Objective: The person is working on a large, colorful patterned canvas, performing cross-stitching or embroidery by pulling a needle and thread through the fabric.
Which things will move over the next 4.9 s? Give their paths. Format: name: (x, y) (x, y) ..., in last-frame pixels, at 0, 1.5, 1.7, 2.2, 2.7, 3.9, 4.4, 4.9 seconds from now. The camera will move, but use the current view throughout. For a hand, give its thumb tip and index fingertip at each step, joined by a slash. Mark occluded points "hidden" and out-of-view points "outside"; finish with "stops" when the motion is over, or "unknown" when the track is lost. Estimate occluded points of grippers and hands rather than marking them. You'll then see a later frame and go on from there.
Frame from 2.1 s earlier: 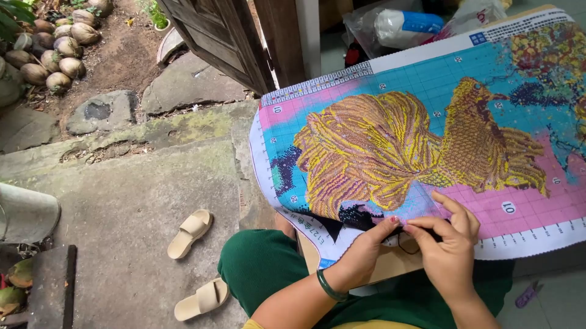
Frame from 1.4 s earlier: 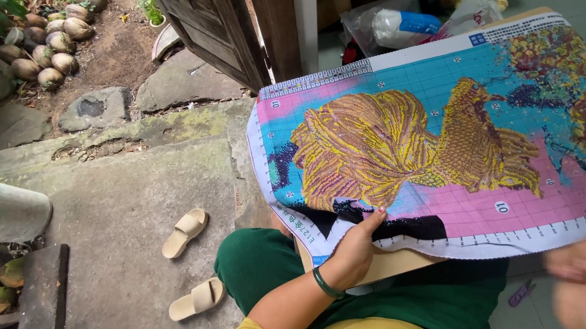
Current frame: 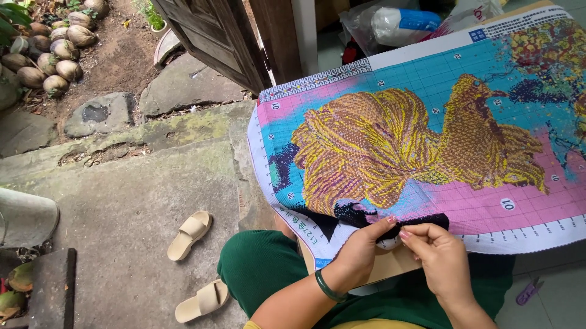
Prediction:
needle with black thread: (399, 229) (550, 254) (414, 240) (402, 230) (403, 229) (399, 223) (437, 221) (547, 251)
left hand: (393, 219)/(397, 222) (386, 212)/(389, 210) (390, 219)/(395, 219) (393, 219)/(397, 224) (394, 221)/(398, 224) (393, 219)/(396, 224) (395, 220)/(402, 218) (390, 215)/(394, 212)
right hand: (402, 234)/(401, 230) (554, 239)/(552, 230) (429, 243)/(422, 240) (407, 233)/(404, 226) (407, 232)/(403, 226) (404, 224)/(414, 222) (428, 223)/(428, 224) (549, 229)/(547, 219)

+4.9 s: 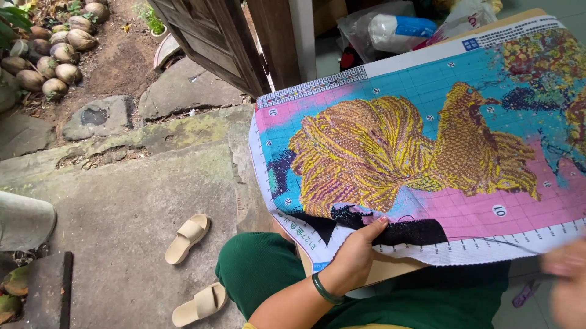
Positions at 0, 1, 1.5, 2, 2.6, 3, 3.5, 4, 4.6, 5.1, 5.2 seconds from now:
needle with black thread: (541, 257) (400, 235) (398, 235) (397, 231) (465, 231) (553, 255) (401, 237) (400, 234) stops
left hand: (385, 220)/(390, 217) (391, 227)/(391, 233) (389, 226)/(390, 230) (389, 225)/(394, 229) (389, 227)/(398, 225) (386, 223)/(391, 221) (388, 225)/(391, 228) stops
right hand: (543, 235)/(541, 225) (405, 239)/(401, 236) (402, 238)/(401, 239) (401, 233)/(405, 234) (537, 240)/(505, 256) (585, 232)/(557, 236) (406, 244)/(402, 237) (406, 238)/(401, 235) (403, 237)/(402, 237) stops

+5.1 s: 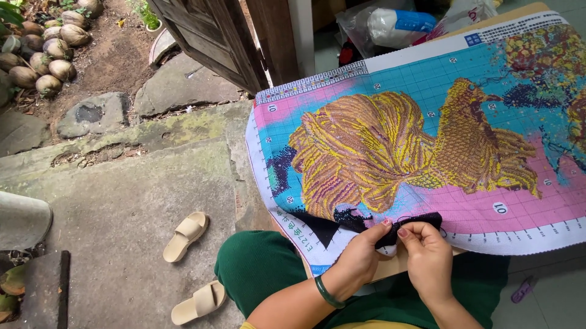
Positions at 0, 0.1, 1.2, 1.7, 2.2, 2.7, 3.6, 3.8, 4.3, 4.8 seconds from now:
needle with black thread: (397, 228) (397, 228) (548, 247) (407, 238) (407, 237) (402, 235) (401, 224) (449, 229) (490, 256) (402, 238)
left hand: (388, 225)/(389, 227) (387, 223)/(389, 226) (387, 220)/(393, 217) (397, 230)/(395, 235) (398, 230)/(397, 237) (394, 228)/(394, 233) (398, 227)/(410, 220) (396, 230)/(404, 224) (385, 222)/(391, 219) (390, 224)/(389, 232)
right hand: (401, 230)/(400, 231) (401, 229)/(400, 230) (572, 240)/(562, 260) (414, 245)/(410, 237) (414, 242)/(410, 237) (407, 240)/(405, 239) (410, 224)/(415, 214) (459, 234)/(460, 232) (526, 242)/(522, 228) (408, 245)/(404, 236)

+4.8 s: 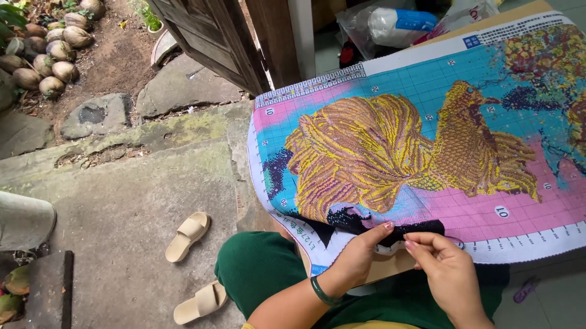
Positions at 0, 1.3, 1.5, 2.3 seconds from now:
right hand: (410, 245)/(406, 236) (410, 238)/(405, 234) (410, 237)/(405, 233) (402, 233)/(399, 234)

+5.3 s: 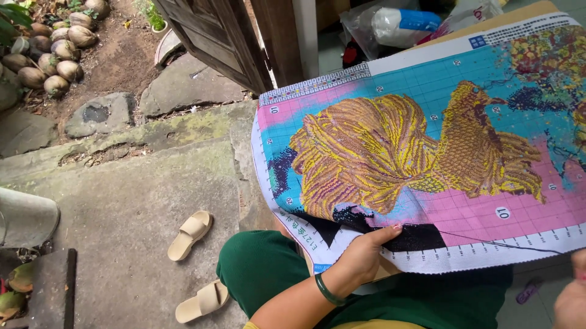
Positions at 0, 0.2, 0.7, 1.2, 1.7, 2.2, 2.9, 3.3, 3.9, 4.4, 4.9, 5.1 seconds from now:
needle with black thread: (572, 257) (457, 252) (403, 238) (403, 235) (403, 234) (402, 234) (404, 232) (404, 231) (400, 230) (406, 225) (561, 254) (423, 244)
left hand: (399, 228)/(405, 223) (396, 226)/(401, 224) (393, 222)/(392, 229) (395, 224)/(397, 230) (396, 225)/(398, 232) (391, 223)/(394, 222) (396, 222)/(399, 226) (394, 220)/(395, 225) (394, 222)/(395, 225) (402, 225)/(411, 225) (390, 223)/(393, 219) (396, 221)/(397, 225)
right hand: outside/(572, 254) (479, 246)/(483, 237) (407, 243)/(406, 236) (408, 239)/(405, 235) (408, 237)/(406, 235) (408, 237)/(405, 235) (409, 235)/(406, 233) (406, 235)/(405, 234) (405, 232)/(403, 233) (413, 223)/(413, 221) outside/(576, 270) (435, 244)/(428, 239)

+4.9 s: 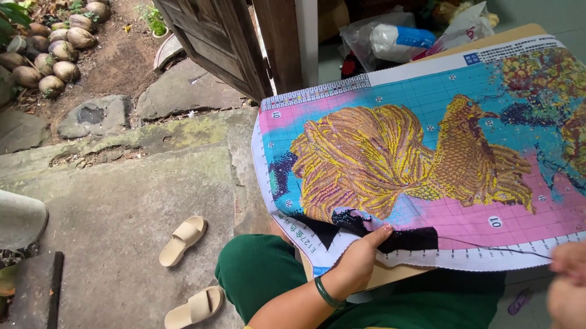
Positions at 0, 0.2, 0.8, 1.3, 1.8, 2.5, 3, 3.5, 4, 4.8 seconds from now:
needle with black thread: (552, 260) (420, 249) (402, 239) (405, 239) (400, 240) (397, 229) (578, 265) (403, 247) (405, 239) (403, 238)
left hand: (389, 228)/(391, 225) (394, 227)/(395, 230) (395, 231)/(397, 236) (397, 234)/(402, 238) (391, 229)/(395, 229) (394, 230)/(405, 228) (393, 230)/(397, 229) (394, 230)/(390, 233) stops
right hand: (576, 267)/(567, 276) (433, 250)/(425, 245) (407, 243)/(405, 237) (410, 243)/(407, 240) (403, 242)/(402, 244) (402, 231)/(405, 225) (562, 243)/(559, 243) (410, 251)/(405, 248) (413, 243)/(407, 240) (408, 242)/(406, 241)

